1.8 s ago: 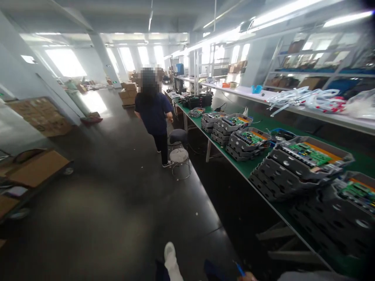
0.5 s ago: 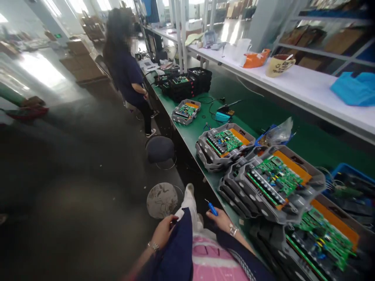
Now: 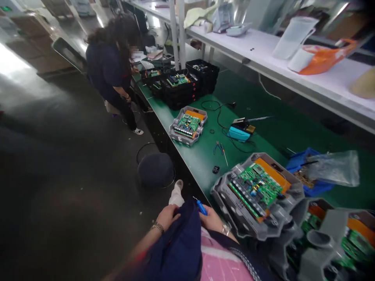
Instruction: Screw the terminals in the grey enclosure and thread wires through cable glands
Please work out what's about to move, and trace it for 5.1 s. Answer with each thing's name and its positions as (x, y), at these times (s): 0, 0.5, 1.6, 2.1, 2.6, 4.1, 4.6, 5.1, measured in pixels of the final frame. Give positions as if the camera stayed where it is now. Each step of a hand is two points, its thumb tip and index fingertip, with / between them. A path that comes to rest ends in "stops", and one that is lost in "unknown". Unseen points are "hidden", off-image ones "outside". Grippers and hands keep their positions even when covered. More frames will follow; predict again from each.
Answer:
blue-handled deburring tool: (201, 207) (197, 170) hidden (208, 155) (188, 163) (160, 181) (162, 181) (173, 165)
grey enclosure with green circuit board: (189, 126) (189, 126) (185, 128) (185, 125) (185, 122) hidden hidden (182, 130)
left hand: (181, 213)/(179, 210) (175, 179)/(174, 176) (170, 125)/(174, 122) unknown
right hand: (193, 211)/(196, 214) (191, 170)/(192, 175) unknown

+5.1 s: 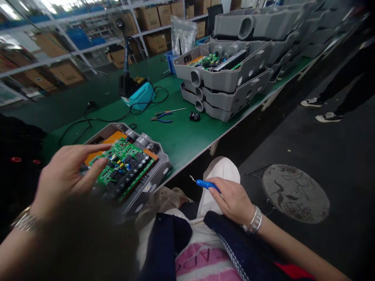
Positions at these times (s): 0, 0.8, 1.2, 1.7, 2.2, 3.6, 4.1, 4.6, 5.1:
blue-handled deburring tool: (206, 185) (187, 184) (187, 188) (194, 180) (191, 193) (193, 190) (196, 189) (200, 180) (198, 179)
grey enclosure with green circuit board: (117, 170) (125, 168) (126, 175) (127, 175) stops
right hand: (210, 189)/(207, 185) (189, 189)/(185, 178) (192, 196)/(187, 183) (193, 185)/(189, 176) (189, 196)/(185, 190) (190, 195)/(187, 188) (193, 193)/(191, 188) (198, 184)/(195, 177) (197, 182)/(194, 175)

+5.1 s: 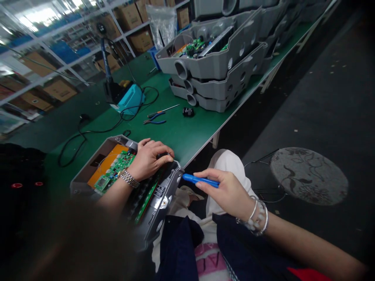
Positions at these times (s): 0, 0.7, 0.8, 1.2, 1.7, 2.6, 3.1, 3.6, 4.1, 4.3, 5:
blue-handled deburring tool: (199, 180) (200, 178) (201, 182) (196, 185) (196, 190) (200, 185) (201, 180) (198, 179) (194, 192) (195, 193) (200, 191)
right hand: (197, 184)/(193, 177) (199, 183)/(196, 177) (199, 185)/(196, 180) (196, 186)/(193, 182) (193, 196)/(192, 190) (199, 190)/(198, 186) (199, 185)/(199, 181) (197, 185)/(199, 180) (194, 193)/(200, 197) (199, 190)/(201, 196) (199, 200)/(199, 189)

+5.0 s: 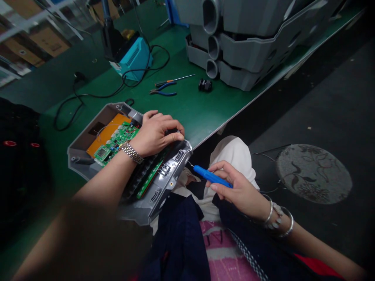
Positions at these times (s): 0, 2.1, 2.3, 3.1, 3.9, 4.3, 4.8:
blue-handled deburring tool: (210, 176) hidden (201, 166) (207, 171) (207, 169) (205, 164) (204, 176)
grey enclosure with green circuit board: (129, 160) hidden (142, 163) (123, 161) (126, 160) stops

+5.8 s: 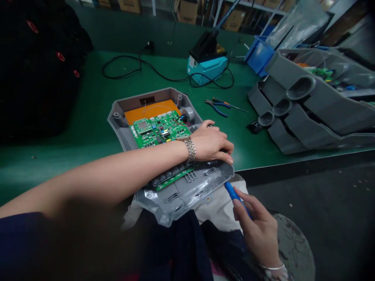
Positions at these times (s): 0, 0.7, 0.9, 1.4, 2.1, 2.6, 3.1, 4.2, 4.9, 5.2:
blue-handled deburring tool: (235, 196) (224, 204) (230, 202) (230, 204) (232, 203) (231, 204) (225, 203) (228, 203) (233, 193) (230, 197)
right hand: (232, 204)/(231, 192) (223, 208)/(223, 197) (231, 207)/(230, 195) (227, 210)/(227, 198) (230, 209)/(231, 203) (229, 209)/(230, 203) (226, 210)/(226, 205) (228, 207)/(227, 205) (236, 198)/(236, 197) (228, 201)/(231, 204)

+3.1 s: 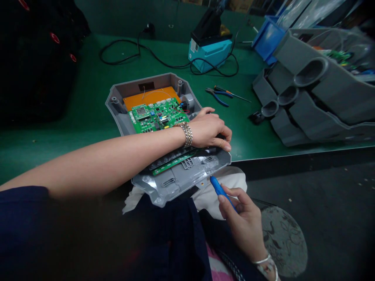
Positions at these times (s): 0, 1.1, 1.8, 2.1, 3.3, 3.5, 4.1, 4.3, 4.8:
blue-handled deburring tool: (220, 191) (223, 190) (229, 181) (225, 186) (225, 187) (231, 186) (231, 188) (239, 182) (225, 189)
grey enclosure with green circuit board: (167, 136) (163, 135) (163, 135) (162, 135) (167, 125) (175, 127) (184, 131) stops
right hand: (220, 197)/(221, 193) (223, 194)/(223, 193) (231, 186)/(232, 185) (223, 189)/(226, 192) (224, 187)/(225, 190) (229, 187)/(229, 189) (228, 189)/(228, 191) (238, 184)/(236, 184) (224, 191)/(224, 192)

